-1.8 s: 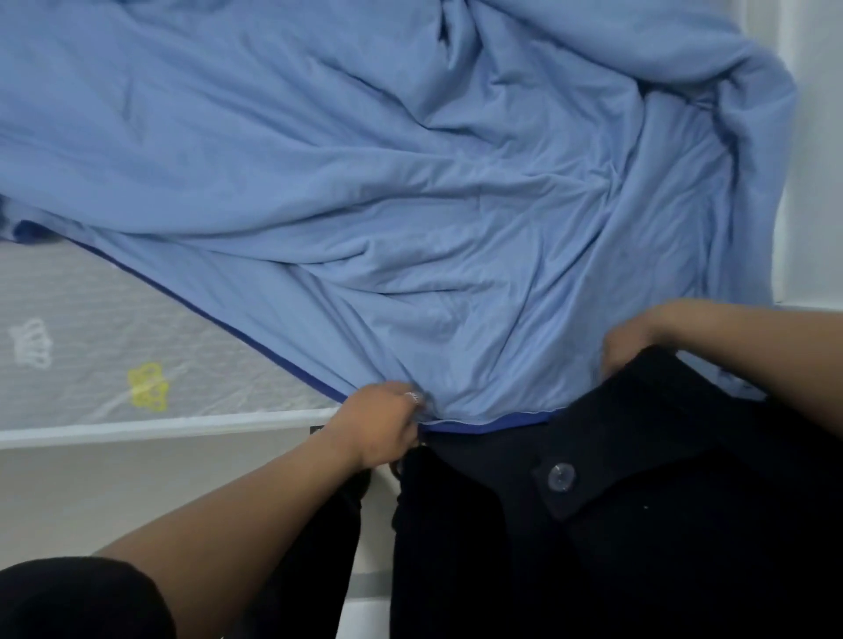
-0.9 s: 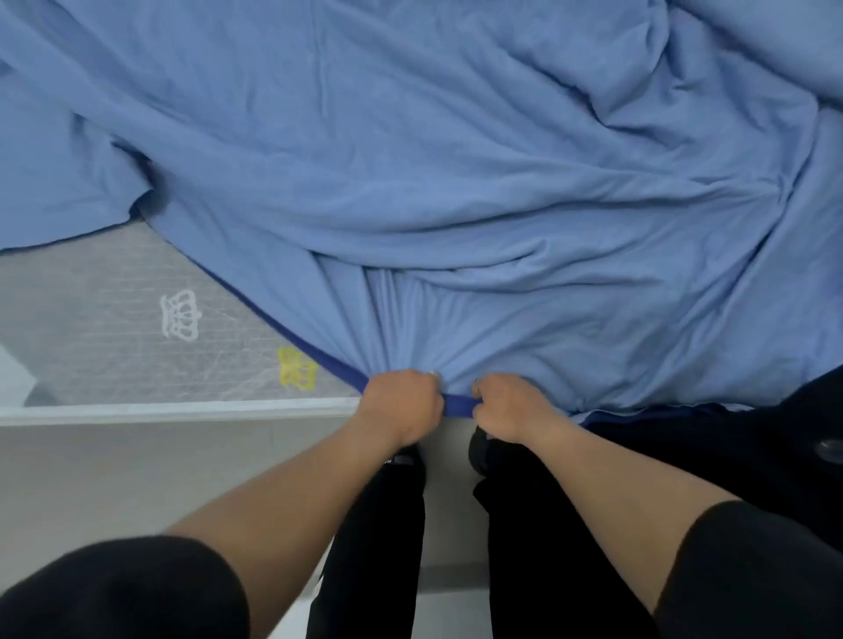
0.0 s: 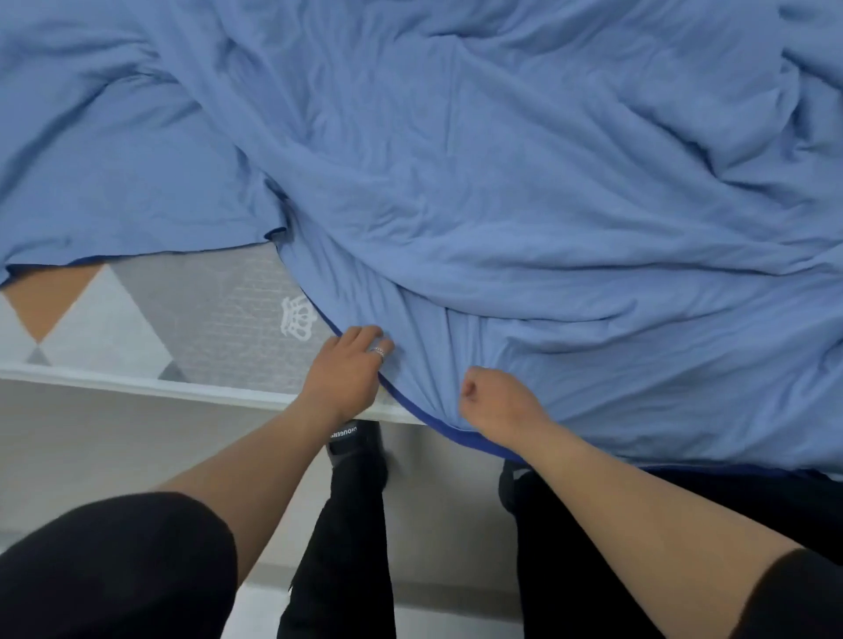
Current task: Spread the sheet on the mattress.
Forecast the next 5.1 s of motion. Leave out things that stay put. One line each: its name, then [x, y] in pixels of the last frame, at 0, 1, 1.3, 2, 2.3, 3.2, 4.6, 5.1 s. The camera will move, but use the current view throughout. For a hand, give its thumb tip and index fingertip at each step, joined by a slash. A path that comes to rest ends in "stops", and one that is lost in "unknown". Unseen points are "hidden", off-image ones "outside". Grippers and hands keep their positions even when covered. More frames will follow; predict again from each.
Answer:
light blue bed sheet: [501, 204] [397, 255] [315, 197] [226, 207] [197, 202] [78, 166] outside outside
left hand: [362, 377]/[382, 352] [325, 441]/[340, 424] [207, 383]/[236, 372] [157, 273]/[179, 273] [38, 349]/[52, 354] outside outside outside
right hand: [470, 400]/[469, 402] [392, 436]/[388, 437] [346, 425]/[350, 428] [249, 348]/[253, 348] [219, 397]/[224, 399] [24, 328]/[31, 330] outside outside

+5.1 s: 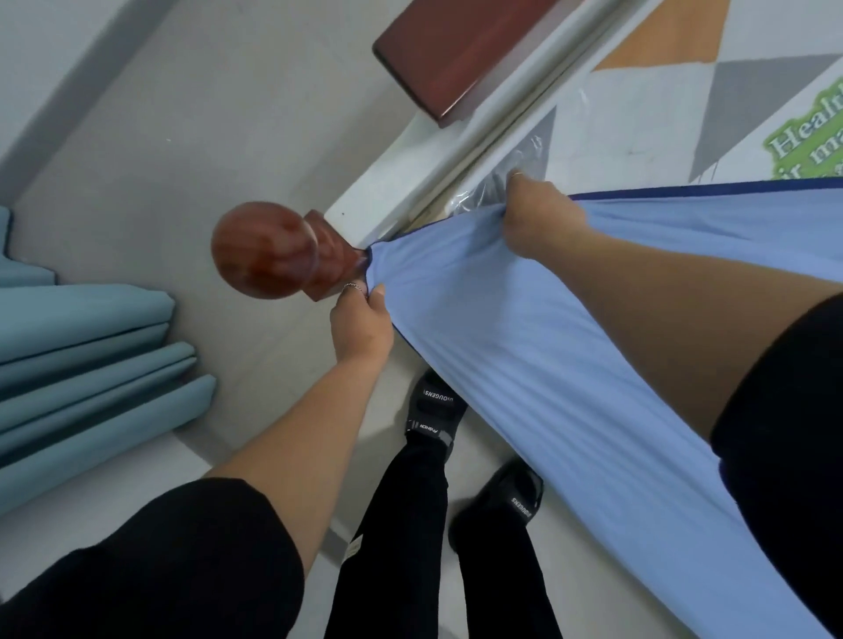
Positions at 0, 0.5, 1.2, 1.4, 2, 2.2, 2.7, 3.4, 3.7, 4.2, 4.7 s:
light blue bed sheet: [606, 362] [631, 372] [723, 385] [774, 387] [753, 306] outside outside [678, 329] [676, 332] [699, 328] [667, 333]
left hand: [372, 286]/[371, 306] [390, 304]/[389, 321] [398, 279]/[395, 288] [388, 285]/[387, 292] [486, 354]/[447, 360] [528, 244]/[500, 245] [611, 190]/[595, 201] [580, 189]/[561, 197] [536, 209]/[525, 223] [525, 183]/[503, 209] [484, 185]/[470, 209]
right hand: [524, 212]/[517, 194] [473, 251]/[476, 211] [529, 441]/[522, 434] [551, 433]/[544, 433] [492, 330]/[487, 329] [483, 279]/[487, 278] [480, 307]/[489, 311] [435, 225]/[460, 239] [434, 233]/[467, 252] [420, 258]/[424, 249] [420, 252]/[420, 251]

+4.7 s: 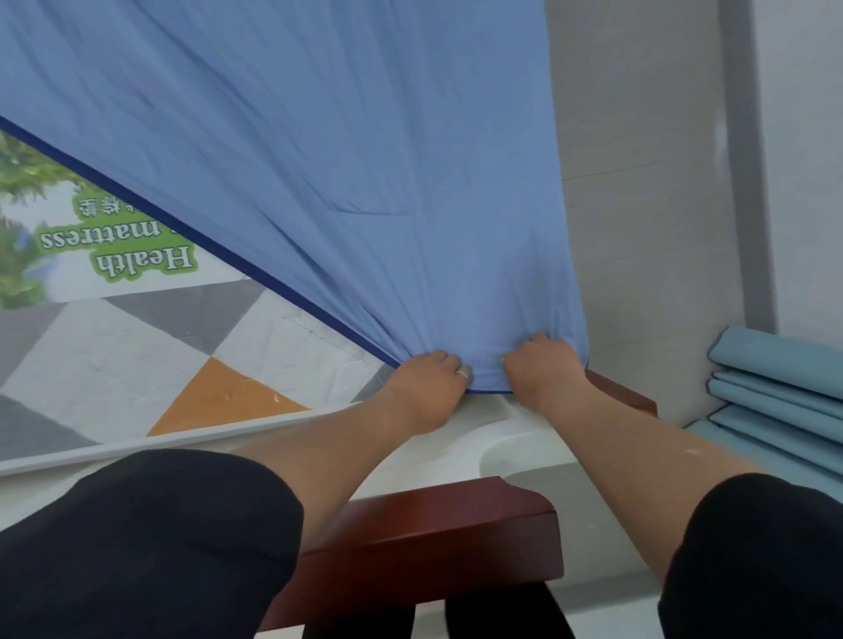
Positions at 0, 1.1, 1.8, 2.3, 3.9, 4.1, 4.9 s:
light blue bed sheet: [362, 158] [340, 188] [326, 177] [311, 191] [246, 206] [247, 203] [269, 197]
left hand: [443, 385]/[458, 372] [308, 371]/[312, 371] [277, 389]/[305, 365] [173, 303]/[196, 287] [192, 412]/[197, 396] [198, 408]/[203, 401] [220, 412]/[228, 405]
right hand: [525, 369]/[517, 365] [406, 378]/[399, 381] [395, 403]/[398, 403] [272, 366]/[268, 351] [340, 353]/[356, 362] [500, 340]/[550, 334] [556, 330]/[583, 356]

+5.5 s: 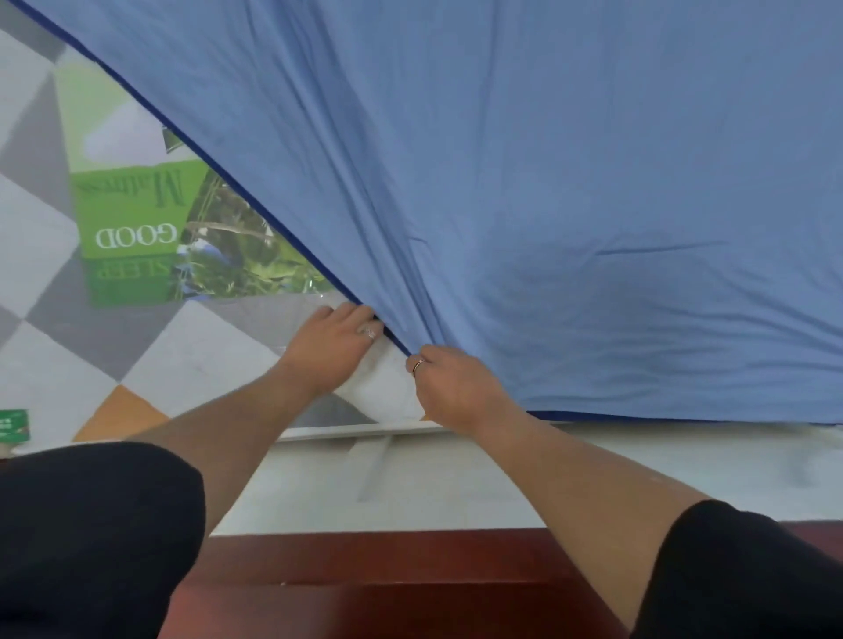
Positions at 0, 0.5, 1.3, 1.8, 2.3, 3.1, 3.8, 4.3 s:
light blue bed sheet: [540, 184] [482, 201] [407, 211] [422, 210] [378, 192] [308, 235] [259, 233] [274, 243]
left hand: [347, 348]/[367, 331] [331, 282]/[348, 279] [331, 399]/[330, 387] [330, 417]/[355, 402] [272, 360]/[295, 353] [178, 278]/[184, 276] [168, 413]/[158, 397] [188, 426]/[180, 406]
right hand: [439, 383]/[424, 379] [443, 362]/[436, 341] [447, 396]/[439, 398] [445, 412]/[444, 411] [413, 383]/[415, 389] [314, 386]/[313, 362] [295, 423]/[287, 409] [298, 440]/[298, 426]

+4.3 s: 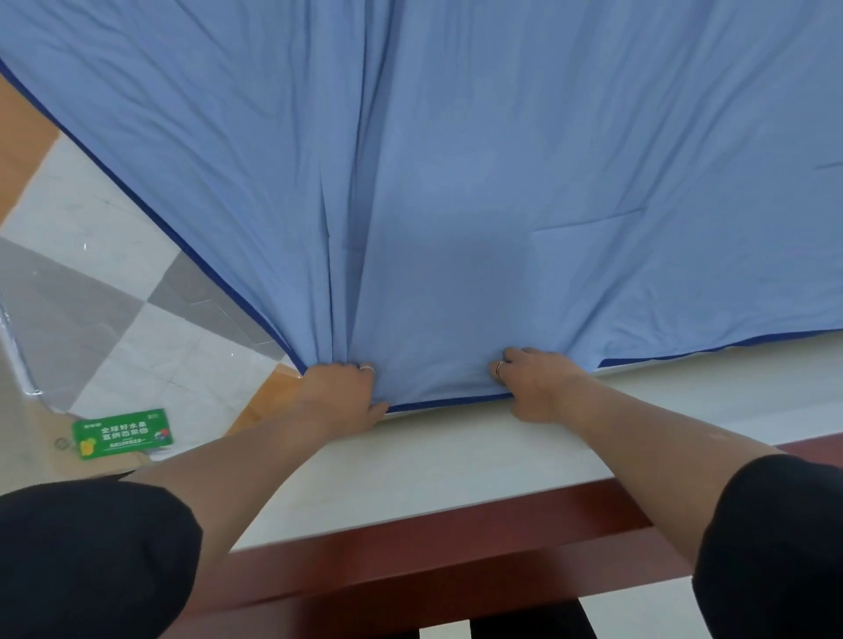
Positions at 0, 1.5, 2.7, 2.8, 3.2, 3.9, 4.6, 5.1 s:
light blue bed sheet: [468, 178] [436, 144] [210, 215] [204, 215] [233, 231] [227, 218] [149, 259] [72, 292]
left hand: [386, 396]/[362, 377] [257, 337]/[273, 322] [173, 381]/[148, 393] [188, 402]/[163, 409] [212, 410]/[199, 398] [84, 335]/[118, 303] [59, 332]/[61, 333] [43, 477]/[40, 485]
right hand: [519, 393]/[503, 380] [496, 360]/[492, 354] [333, 391]/[328, 375] [343, 399]/[332, 384] [349, 410]/[329, 393] [304, 386]/[303, 387] [222, 424]/[208, 389] [228, 451]/[236, 430]

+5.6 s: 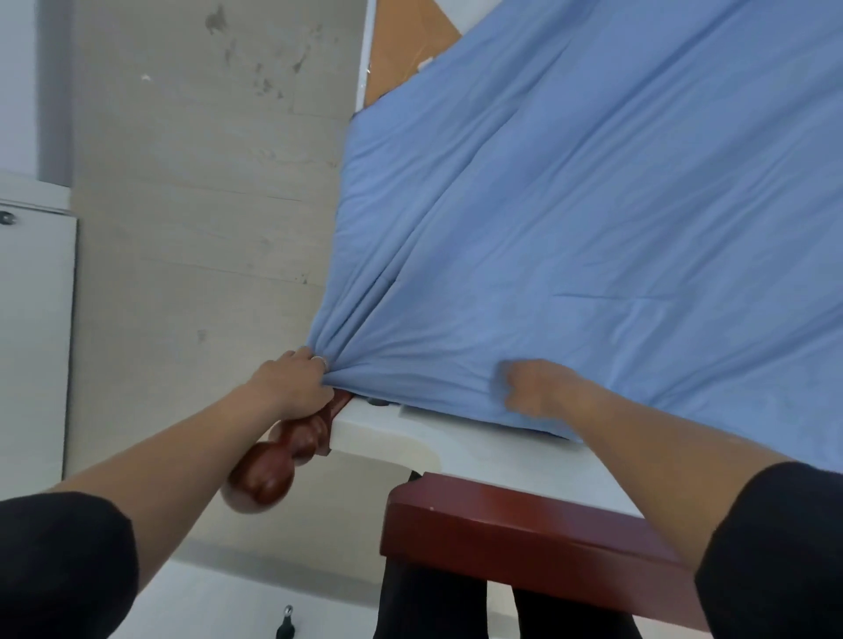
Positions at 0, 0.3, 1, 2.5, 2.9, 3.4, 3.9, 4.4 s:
light blue bed sheet: [599, 224] [661, 199] [455, 165] [564, 125] [473, 155] [454, 146] [437, 166] [428, 170]
left hand: [325, 384]/[323, 369] [318, 371]/[309, 381] [122, 254]/[151, 254] [398, 95]/[423, 142] [386, 111]/[399, 126] [342, 111]/[342, 93] [271, 170]/[264, 155] [251, 190]/[241, 178]
right hand: [510, 397]/[508, 381] [567, 367]/[573, 371] [301, 314]/[293, 319] [344, 223]/[347, 223] [334, 221]/[353, 239] [342, 310]/[327, 323] [323, 356]/[313, 383] [313, 384]/[310, 385]

